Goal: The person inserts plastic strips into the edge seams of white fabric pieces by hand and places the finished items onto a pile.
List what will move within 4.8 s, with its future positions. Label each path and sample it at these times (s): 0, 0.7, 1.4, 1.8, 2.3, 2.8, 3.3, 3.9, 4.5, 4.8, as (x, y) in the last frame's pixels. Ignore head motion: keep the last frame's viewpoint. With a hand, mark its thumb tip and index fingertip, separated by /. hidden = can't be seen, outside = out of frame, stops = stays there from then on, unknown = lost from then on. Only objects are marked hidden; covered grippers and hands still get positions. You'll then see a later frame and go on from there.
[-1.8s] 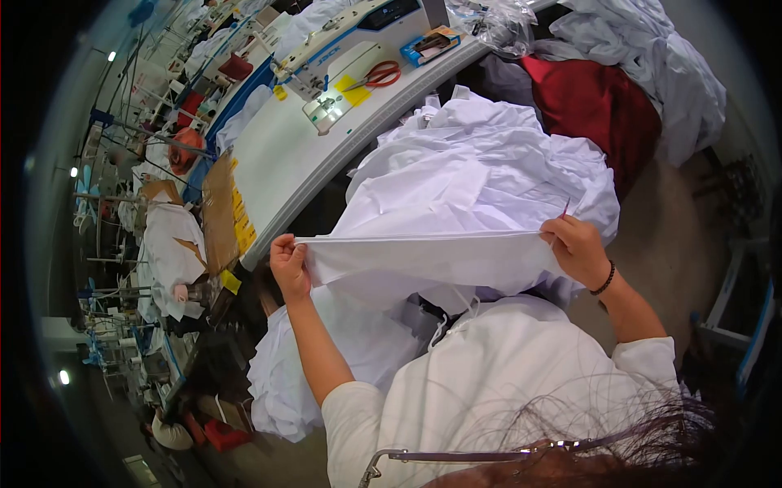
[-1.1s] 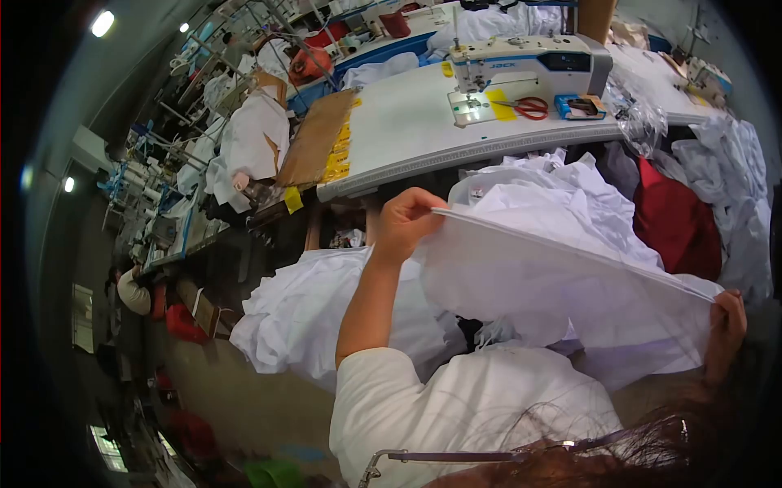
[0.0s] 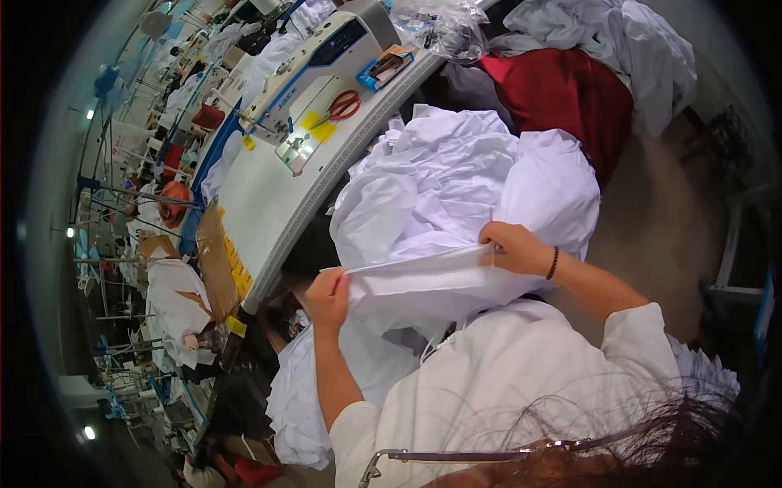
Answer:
white fabric garment: (434, 283) (447, 250) (457, 260) (447, 264) (475, 230) (464, 254) (468, 265) (491, 264) (486, 262) (480, 268)
thin pink-tipped plastic stick: (494, 253) hidden hidden hidden (554, 115) (589, 148) (627, 194) (662, 216) (664, 205) (666, 180)
left hand: (346, 276)/(344, 273) (330, 322)/(328, 320) (322, 303)/(319, 300) (321, 304)/(320, 302) (318, 289)/(317, 288) (318, 283)/(317, 282) (290, 279)/(291, 279) stops
right hand: (484, 261)/(485, 245) (511, 154)/(507, 153) (556, 211)/(561, 206) (518, 200)/(513, 195) (553, 135)/(552, 132) (546, 229)/(548, 227) (612, 200)/(621, 193) (645, 211)/(656, 212) (648, 198)/(662, 200) (653, 189)/(658, 189)

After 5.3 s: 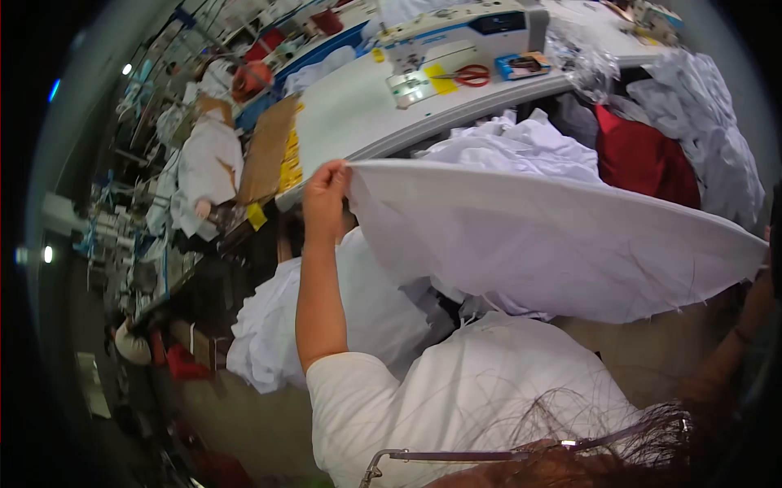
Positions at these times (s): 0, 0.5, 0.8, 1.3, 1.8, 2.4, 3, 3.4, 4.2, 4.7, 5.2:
white fabric garment: (538, 244) (299, 268) (286, 289) (317, 301) (257, 296) (271, 301) (277, 299) (278, 295) (277, 295) (265, 295) (300, 327)
thin pink-tipped plastic stick: (708, 251) (695, 232) (556, 327) (459, 256) (428, 233) (416, 243) (412, 244) (415, 245) (417, 254) (424, 252) (436, 218)
left hand: (341, 169)/(345, 168) (70, 322)/(66, 318) (55, 290)/(51, 286) (302, 261)/(300, 253) (410, 254)/(410, 249) (400, 267)/(398, 266) (401, 267)/(399, 265) (401, 265)/(398, 264) (395, 258)/(396, 257) (395, 255)/(393, 253) (282, 363)/(262, 385)
right hand: (773, 246)/(770, 244) (686, 189)/(676, 177) (482, 269)/(490, 260) (458, 239)/(458, 240) (420, 248)/(416, 246) (409, 243)/(409, 249) (398, 255)/(401, 256) (400, 254)/(403, 255) (406, 265)/(406, 244) (408, 250)/(408, 247) (422, 215)/(425, 218)

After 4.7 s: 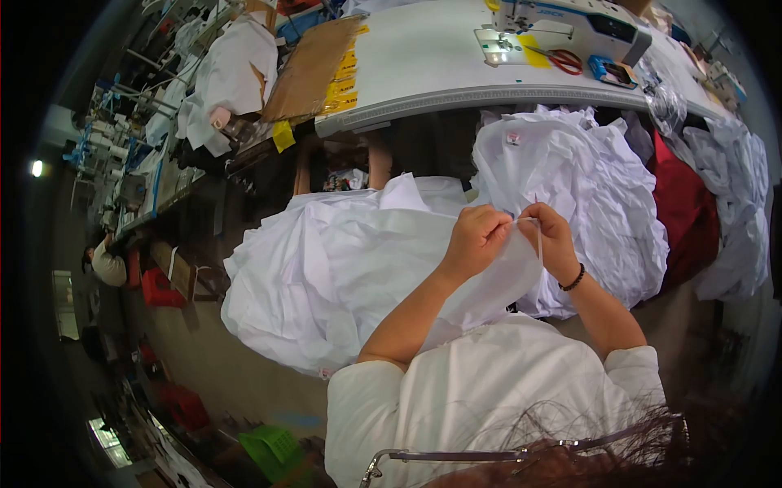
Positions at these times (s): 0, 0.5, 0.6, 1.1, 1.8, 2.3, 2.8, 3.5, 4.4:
white fabric garment: (391, 262) (365, 285) (362, 282) (318, 264) (369, 248) (326, 248) stops
white fabric garment: (556, 181) (556, 181) (556, 181) (556, 181) (556, 181) (577, 202) (590, 206) (670, 221) (579, 254)
thin pink-tipped plastic stick: (539, 232) (547, 197) (539, 191) hidden hidden hidden hidden (724, 335) (652, 284)
left hand: (509, 227)/(507, 225) (286, 316)/(257, 338) (290, 310)/(273, 330) (225, 289)/(213, 305) (372, 271)/(351, 260) (565, 174)/(557, 153) (581, 123)/(577, 127) (597, 104)/(589, 112) (530, 226)/(532, 217)
right hand: (521, 224)/(520, 222) (532, 188)/(530, 192) (524, 181)/(522, 185) (484, 177)/(485, 180) (543, 214)/(553, 202) (613, 259)/(628, 249) (601, 260)/(623, 239) (733, 309)/(738, 304) (647, 285)/(650, 283)

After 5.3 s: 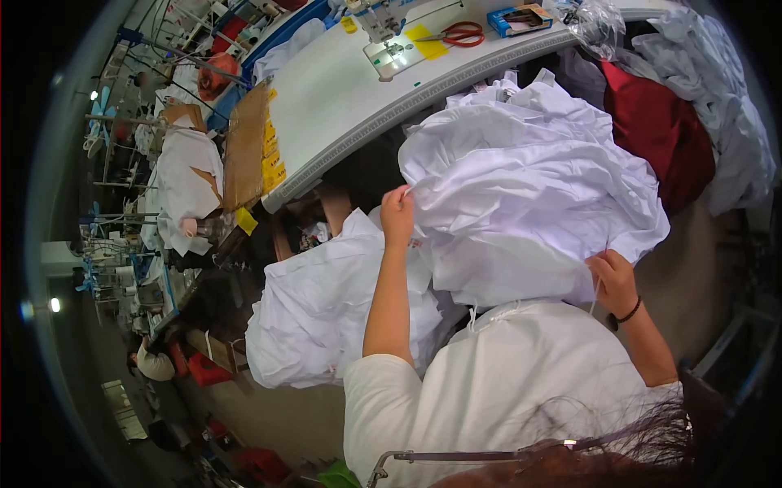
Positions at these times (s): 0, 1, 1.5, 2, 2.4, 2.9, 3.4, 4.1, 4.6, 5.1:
white fabric garment: (513, 244) (539, 255) (529, 254) (526, 217) (527, 198) (515, 194) (514, 266) (475, 308) (482, 292) (511, 315)
thin pink-tipped plastic stick: (600, 277) (627, 274) (652, 251) (613, 181) (598, 152) (592, 160) (612, 235) (599, 323) (587, 330) (653, 347)
left hand: (408, 197)/(406, 190) (490, 322)/(502, 301) (442, 238)/(438, 225) (451, 175)/(441, 172) (453, 142)/(447, 138) (433, 157)/(432, 154) (411, 302)/(395, 285) (359, 290)/(346, 284) (366, 252)/(354, 246) (340, 256)/(333, 254)
right hand: (595, 268)/(592, 263) (620, 262)/(620, 256) (636, 237)/(644, 237) (604, 177)/(610, 175) (590, 152)/(594, 151) (582, 158)/(585, 154) (596, 238)/(598, 234) (582, 325)/(582, 317) (571, 322)/(580, 315) (642, 315)/(653, 320)

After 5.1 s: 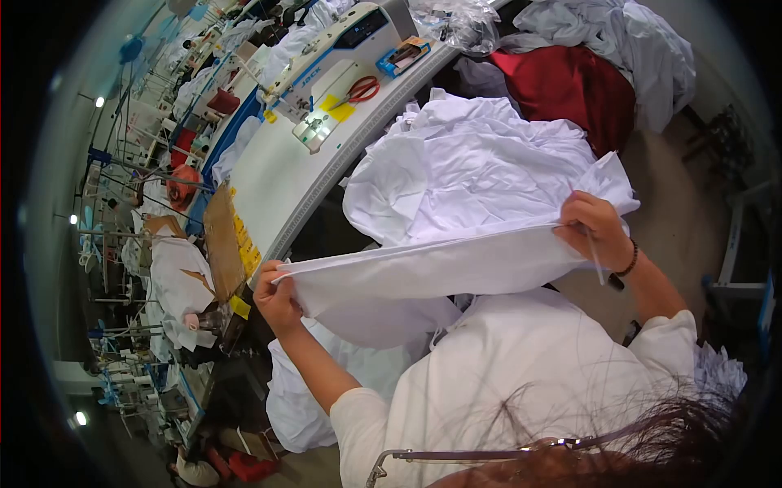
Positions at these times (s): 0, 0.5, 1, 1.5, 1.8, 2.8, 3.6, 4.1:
white fabric garment: (422, 274) (416, 267) (410, 263) (413, 273) (425, 272) (411, 266) (479, 237) (476, 235)
thin pink-tipped plastic stick: (593, 250) (561, 226) (549, 216) (571, 182) (580, 189) (511, 206) (486, 213) (537, 179)
left hand: (290, 278)/(286, 279) (298, 284)/(295, 283) (300, 279)/(295, 280) (310, 273)/(295, 268) (322, 276)/(316, 264) (304, 267)/(302, 264) (461, 228)/(461, 225) (385, 247)/(383, 242)
right hand: (562, 229)/(573, 225) (536, 222)/(549, 218) (531, 212)/(537, 208) (557, 187)/(556, 184) (562, 186)/(563, 185) (498, 201)/(496, 201) (483, 222)/(480, 216) (533, 177)/(535, 172)

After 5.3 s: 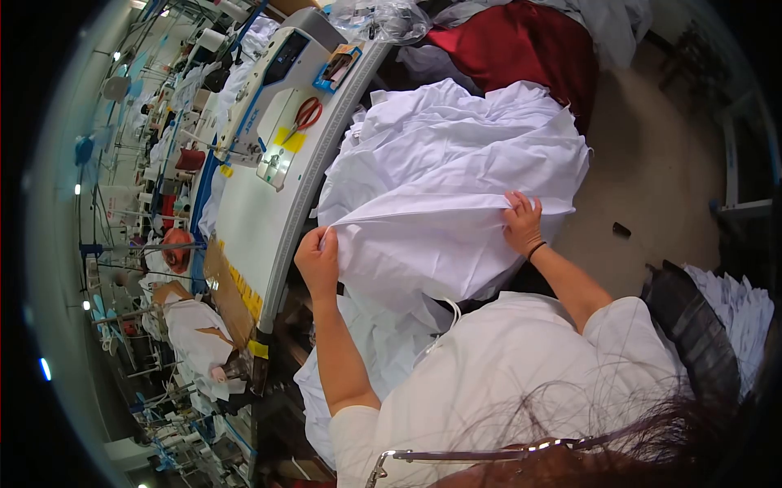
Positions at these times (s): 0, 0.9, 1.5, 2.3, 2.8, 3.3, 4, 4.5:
white fabric garment: (434, 238) (411, 267) (418, 255) (413, 247) (425, 237) (425, 237) (419, 241) (414, 245)
thin pink-tipped plastic stick: hidden hidden hidden hidden (575, 125) (616, 136) (621, 132) (640, 94)
left hand: (330, 231)/(328, 232) (273, 299)/(273, 299) (286, 288)/(286, 289) (290, 292)/(289, 292) (279, 284)/(280, 284) (265, 282)/(266, 282) (263, 287)/(264, 288) (258, 289)/(259, 289)
right hand: (509, 223)/(508, 216) (560, 187)/(564, 188) (541, 184)/(538, 182) (507, 169)/(505, 170) (567, 143)/(571, 139) (604, 135)/(615, 130) (608, 129)/(622, 125) (629, 108)/(623, 104)

